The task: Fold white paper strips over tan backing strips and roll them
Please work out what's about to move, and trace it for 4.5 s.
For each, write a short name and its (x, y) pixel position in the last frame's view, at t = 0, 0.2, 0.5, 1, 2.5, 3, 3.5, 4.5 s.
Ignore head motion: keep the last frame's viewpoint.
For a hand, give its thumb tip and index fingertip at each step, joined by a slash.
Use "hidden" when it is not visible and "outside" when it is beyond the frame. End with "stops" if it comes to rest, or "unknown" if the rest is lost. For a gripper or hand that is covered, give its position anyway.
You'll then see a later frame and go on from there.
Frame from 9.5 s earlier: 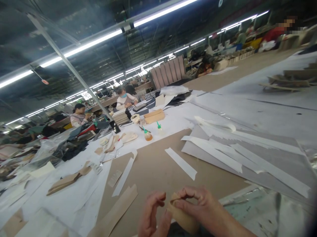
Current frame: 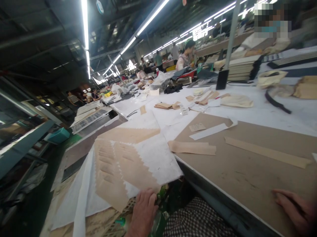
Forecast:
tan backing strip: (191, 147) (191, 147) (191, 147) (190, 147) hidden (265, 197) (291, 219) (287, 216)
left hand: (154, 202)/(157, 197) (157, 195)/(161, 191) (196, 165)/(198, 165) (207, 154)/(210, 157) unknown

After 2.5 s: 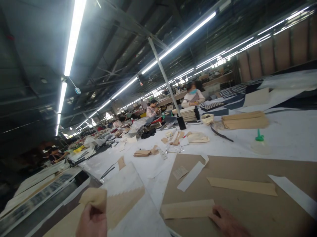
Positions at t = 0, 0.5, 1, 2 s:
right hand: (223, 221)/(208, 216) outside outside outside

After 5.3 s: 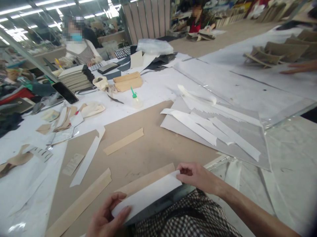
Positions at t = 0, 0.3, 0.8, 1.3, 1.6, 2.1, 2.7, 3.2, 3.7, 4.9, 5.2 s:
white paper strip: (147, 196) (145, 189) (144, 187) stops
left hand: (129, 205)/(124, 198) (129, 198)/(123, 192) (128, 194)/(124, 190) (129, 194)/(125, 190) (119, 196)/(119, 193) (118, 196)/(117, 191) (120, 196)/(118, 192) stops
right hand: (177, 176)/(179, 179) (173, 174)/(177, 175) (172, 172)/(176, 175) (172, 172)/(175, 176) (169, 173)/(174, 175) (167, 174)/(174, 174) (169, 173)/(174, 175) (172, 172)/(173, 172) stops

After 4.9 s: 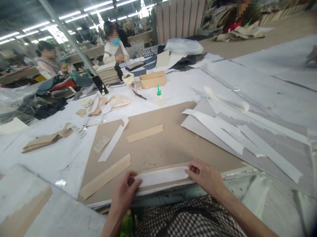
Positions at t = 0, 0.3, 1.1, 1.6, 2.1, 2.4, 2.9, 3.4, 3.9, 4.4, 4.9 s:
left hand: (140, 179)/(136, 177) (140, 179)/(137, 177) (139, 178)/(137, 177) (139, 179)/(136, 176) (151, 182)/(151, 176) (182, 185)/(183, 177) (182, 185)/(182, 177) (180, 192)/(183, 180) (160, 191)/(161, 178) (141, 195)/(139, 184) (187, 184)/(190, 181)
right hand: (189, 169)/(191, 172) (189, 170)/(191, 172) (189, 169)/(191, 173) (189, 168)/(191, 172) (190, 168)/(192, 173) (190, 169)/(192, 173) (193, 165)/(194, 169) (175, 210)/(175, 177) (178, 193)/(177, 175) (181, 185)/(178, 172) (203, 183)/(197, 176)

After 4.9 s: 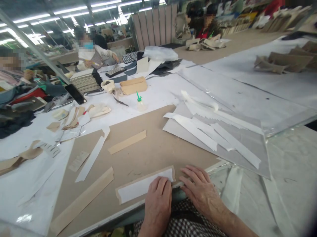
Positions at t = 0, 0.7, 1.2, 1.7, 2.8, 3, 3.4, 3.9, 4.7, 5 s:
left hand: (170, 189)/(173, 185) (168, 189)/(171, 182) (171, 189)/(172, 180) (169, 191)/(171, 179) (169, 195)/(171, 183) (169, 195)/(171, 184) (169, 192)/(171, 184) (164, 182)/(170, 176) (170, 186)/(172, 178) (171, 188)/(172, 179)
right hand: (184, 184)/(179, 179) (177, 180)/(173, 175) (182, 181)/(172, 177) (184, 179)/(170, 175) (181, 178)/(169, 177) (181, 178)/(169, 178) (182, 177)/(174, 182) (181, 177)/(168, 174) (180, 178)/(169, 174) (179, 178)/(169, 174)

